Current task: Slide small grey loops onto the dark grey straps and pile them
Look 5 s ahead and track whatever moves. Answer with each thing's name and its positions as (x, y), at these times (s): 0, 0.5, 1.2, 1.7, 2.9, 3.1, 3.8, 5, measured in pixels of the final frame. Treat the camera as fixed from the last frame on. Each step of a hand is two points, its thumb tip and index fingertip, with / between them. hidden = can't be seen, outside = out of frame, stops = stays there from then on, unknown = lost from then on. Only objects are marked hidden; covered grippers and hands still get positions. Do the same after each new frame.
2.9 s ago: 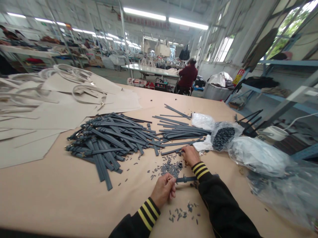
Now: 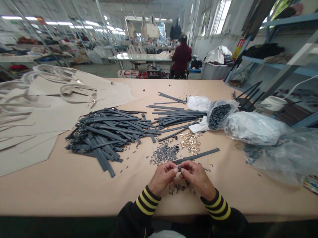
dark grey strap: (195, 157) (195, 157) (195, 155) (197, 152) (190, 149) (195, 155) (194, 157) (198, 161)
small grey loop: (179, 169) (180, 177) (178, 160) (180, 161) hidden hidden hidden (181, 167)
left hand: (179, 170)/(177, 172) (177, 177)/(179, 181) (171, 165)/(176, 163) (177, 164)/(177, 167) (177, 165)/(178, 164) (177, 164)/(178, 163) (176, 166)/(178, 164) (178, 168)/(180, 169)
right hand: (180, 170)/(179, 170) (183, 177)/(179, 175) (182, 161)/(177, 160) (182, 158)/(180, 157) (184, 166)/(181, 166) (184, 168)/(181, 166) (185, 167)/(183, 166) (185, 167)/(177, 164)

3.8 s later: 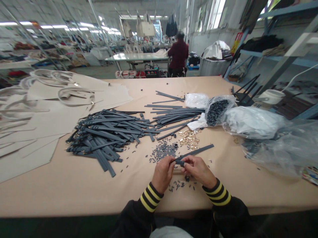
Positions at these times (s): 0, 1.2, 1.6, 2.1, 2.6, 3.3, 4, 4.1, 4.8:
dark grey strap: (192, 153) (195, 157) (196, 156) (196, 158) (202, 165) (182, 170) (178, 172) stops
small grey loop: hidden (180, 164) (178, 167) (177, 168) (175, 170) (175, 170) (176, 172) stops
left hand: (174, 163)/(176, 162) (177, 165)/(178, 166) (178, 169)/(178, 169) (177, 171)/(174, 171) (173, 173)/(175, 172) (172, 169)/(173, 173) (174, 171)/(173, 177) (174, 172)/(173, 177) (172, 171)/(173, 173)
right hand: (183, 164)/(181, 163) (183, 164)/(176, 162) (181, 168)/(180, 167) (178, 169)/(176, 171) (178, 172)/(176, 171) (181, 173)/(186, 180) (180, 174)/(183, 182) (179, 174)/(182, 181) (174, 174)/(179, 184)

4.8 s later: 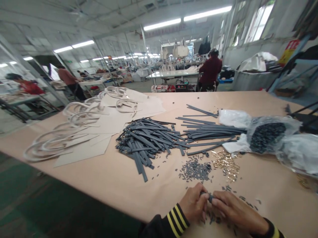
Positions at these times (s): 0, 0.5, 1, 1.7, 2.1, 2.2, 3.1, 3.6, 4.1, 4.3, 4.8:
dark grey strap: (211, 197) (211, 199) (210, 199) (221, 211) (208, 192) (197, 171) (115, 155) stops
dark grey strap: (204, 150) (204, 150) (204, 150) (204, 150) (204, 150) (204, 150) (197, 157) (208, 184) (205, 186) (204, 186) (217, 188)
small grey loop: (210, 197) (209, 199) (209, 199) (214, 209) hidden hidden hidden hidden hidden hidden hidden
left hand: (208, 195)/(209, 198) (207, 195)/(207, 197) (208, 196)/(207, 198) (214, 209)/(214, 211) (198, 182)/(195, 180) (172, 155)/(170, 153) (180, 164)/(181, 165) (194, 174)/(195, 182) (197, 177)/(197, 185) (198, 177)/(198, 185) (196, 175)/(194, 182)
right hand: (212, 199)/(217, 214) (211, 203)/(208, 218) (213, 204)/(216, 213) (219, 216)/(227, 225) (213, 199)/(216, 203) (217, 186)/(217, 188) (204, 160)/(199, 158) (214, 186)/(211, 193) (208, 188)/(207, 190) (206, 188)/(206, 190) (223, 190)/(215, 192)

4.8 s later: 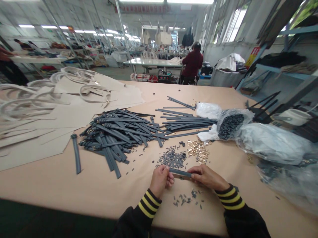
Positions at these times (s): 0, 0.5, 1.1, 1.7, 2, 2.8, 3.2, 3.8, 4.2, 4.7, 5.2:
dark grey strap: (189, 175) (191, 174) (202, 170) (203, 172) (204, 171) (204, 172) (196, 180) (213, 183) (216, 181) (207, 175) (218, 180)
left hand: (171, 166)/(169, 172) (171, 165)/(169, 170) (173, 167)/(170, 168) (174, 167)/(170, 167) (173, 166)/(171, 173) (173, 167)/(170, 173) (173, 166)/(169, 169) (176, 170)/(177, 178) (180, 172)/(179, 179) (177, 165)/(176, 167) (185, 168)/(185, 175)
right hand: (193, 176)/(187, 178) (192, 177)/(187, 173) (181, 172)/(178, 167) (184, 171)/(179, 171) (187, 168)/(182, 165) (180, 170)/(180, 170) (179, 175)/(177, 177) (178, 174)/(177, 176) (181, 176)/(180, 177) (187, 169)/(186, 170) (187, 172)/(185, 173)

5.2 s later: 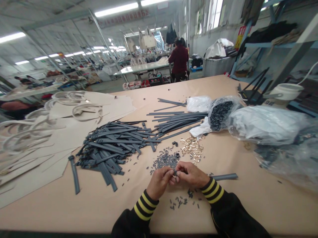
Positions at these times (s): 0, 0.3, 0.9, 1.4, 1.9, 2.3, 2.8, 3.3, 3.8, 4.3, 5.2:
dark grey strap: (209, 177) (210, 179) (209, 175) (215, 182) (212, 182) (211, 181) (209, 179) (212, 173) (216, 168) (217, 171) (203, 185)
small grey loop: hidden hidden hidden (171, 161) (172, 165) (174, 169) (175, 167) (176, 165) hidden hidden hidden
small gold metal buckle: hidden hidden hidden hidden hidden hidden hidden hidden (183, 149) (181, 155) (167, 173)
left hand: (174, 170)/(176, 178) (171, 170)/(172, 174) (179, 157)/(180, 157) (171, 161)/(168, 163) (169, 163)/(166, 160) (173, 169)/(173, 165) (174, 170)/(172, 173) (174, 162)/(173, 168) (184, 150)/(181, 150) (182, 155)/(180, 158) (167, 171)/(167, 175)
right hand: (178, 174)/(176, 175) (179, 173)/(178, 174) (189, 155)/(188, 158) (180, 164)/(181, 169) (177, 167)/(179, 172) (177, 171)/(180, 177) (173, 172)/(173, 170) (182, 168)/(181, 171) (195, 147)/(193, 148) (187, 154)/(187, 158) (179, 166)/(182, 174)

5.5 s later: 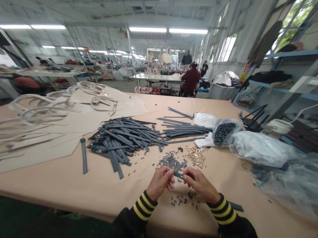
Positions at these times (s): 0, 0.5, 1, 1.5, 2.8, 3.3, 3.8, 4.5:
dark grey strap: (206, 190) (207, 201) (207, 198) (196, 191) (171, 164) (183, 176) (185, 172) (193, 171)
small gold metal buckle: (173, 172) (176, 180) (176, 178) (177, 183) hidden (164, 167) stops
left hand: (175, 170)/(172, 175) (176, 178)/(174, 187) (176, 175)/(174, 182) (178, 179)/(175, 184) (164, 161)/(165, 164) (162, 163)/(162, 167) (157, 160)/(162, 166) (164, 168)/(164, 171)
right hand: (184, 176)/(184, 180) (184, 184)/(184, 188) (187, 186)/(186, 188) (178, 181)/(180, 183) (166, 165)/(167, 167) (164, 166)/(167, 166) (164, 165)/(168, 163) (166, 172)/(169, 170)

